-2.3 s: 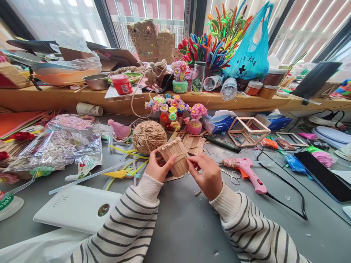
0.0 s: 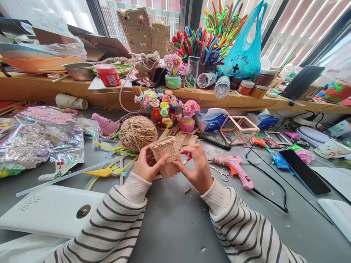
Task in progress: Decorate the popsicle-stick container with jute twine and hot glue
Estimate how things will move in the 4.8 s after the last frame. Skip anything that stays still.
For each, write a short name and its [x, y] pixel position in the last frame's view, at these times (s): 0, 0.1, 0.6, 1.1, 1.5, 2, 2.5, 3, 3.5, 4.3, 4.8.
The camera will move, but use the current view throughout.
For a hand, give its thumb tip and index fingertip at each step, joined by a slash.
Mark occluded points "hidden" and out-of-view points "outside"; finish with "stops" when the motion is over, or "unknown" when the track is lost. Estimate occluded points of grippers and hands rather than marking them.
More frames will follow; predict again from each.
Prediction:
right hand: [176, 161]/[180, 155] [176, 161]/[179, 152] [175, 162]/[177, 157] [176, 162]/[177, 157] [176, 162]/[177, 156] [177, 161]/[181, 154] [184, 153]/[184, 154] stops

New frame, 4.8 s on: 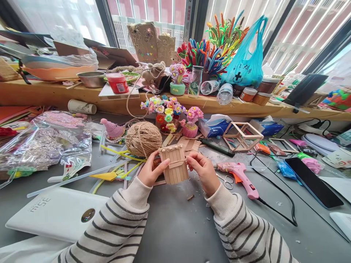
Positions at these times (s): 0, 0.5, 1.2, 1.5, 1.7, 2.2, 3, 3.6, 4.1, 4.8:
popsicle-stick container: [174, 164] [174, 164] [174, 162] [171, 156] [172, 157] [173, 160] [175, 165] stops
left hand: [170, 158]/[165, 150] [171, 160]/[165, 150] [175, 164]/[163, 149] [175, 166]/[160, 146] [176, 169]/[161, 146] [177, 170]/[162, 147] [173, 161]/[167, 151] stops
right hand: [187, 158]/[187, 160] [187, 156]/[187, 162] [191, 155]/[193, 169] [190, 155]/[195, 174] [190, 155]/[194, 174] [190, 155]/[195, 175] [186, 156]/[190, 171] [185, 158]/[186, 164] [184, 161]/[186, 164] [182, 163]/[186, 165]

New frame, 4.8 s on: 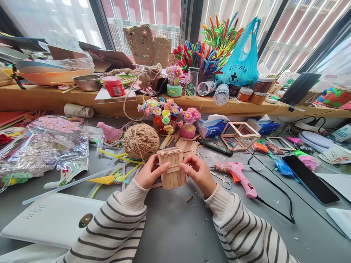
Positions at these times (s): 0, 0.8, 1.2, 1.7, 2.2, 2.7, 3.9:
right hand: [180, 165]/[184, 167] [183, 161]/[184, 164] [181, 163]/[182, 165] [181, 164]/[182, 165] [192, 155]/[185, 160] [183, 162]/[184, 164] [181, 164]/[184, 164]

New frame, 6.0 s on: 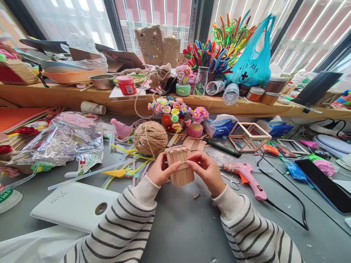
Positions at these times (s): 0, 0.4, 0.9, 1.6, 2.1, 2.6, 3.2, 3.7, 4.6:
right hand: [188, 161]/[188, 162] [188, 161]/[189, 163] [191, 161]/[190, 162] [188, 181]/[182, 162] [187, 181]/[184, 162] [185, 182]/[182, 162] [186, 183]/[183, 163] [186, 183]/[184, 163] [191, 165]/[189, 164]

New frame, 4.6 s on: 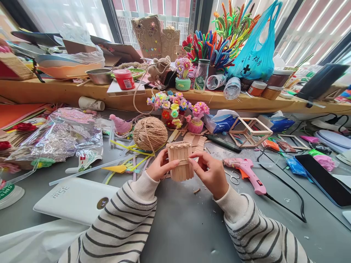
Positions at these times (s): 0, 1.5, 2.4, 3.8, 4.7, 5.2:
right hand: [191, 160]/[189, 160] [191, 159]/[190, 160] [189, 169]/[186, 152] [191, 158]/[179, 148] [189, 159]/[181, 148] [190, 158]/[184, 148]

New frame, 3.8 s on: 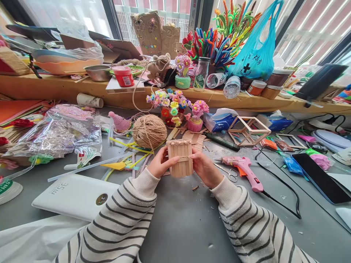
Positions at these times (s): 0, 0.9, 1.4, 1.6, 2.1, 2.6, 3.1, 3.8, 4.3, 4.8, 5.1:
left hand: [179, 157]/[175, 148] [179, 157]/[175, 147] [181, 155]/[175, 145] [180, 158]/[173, 146] [171, 165]/[171, 156] [169, 164]/[170, 157] [172, 167]/[173, 158] [173, 169]/[169, 159] [172, 167]/[166, 156] [172, 164]/[169, 154] [173, 159]/[178, 148]
right hand: [190, 156]/[179, 146] [188, 157]/[180, 146] [190, 156]/[184, 146] stops

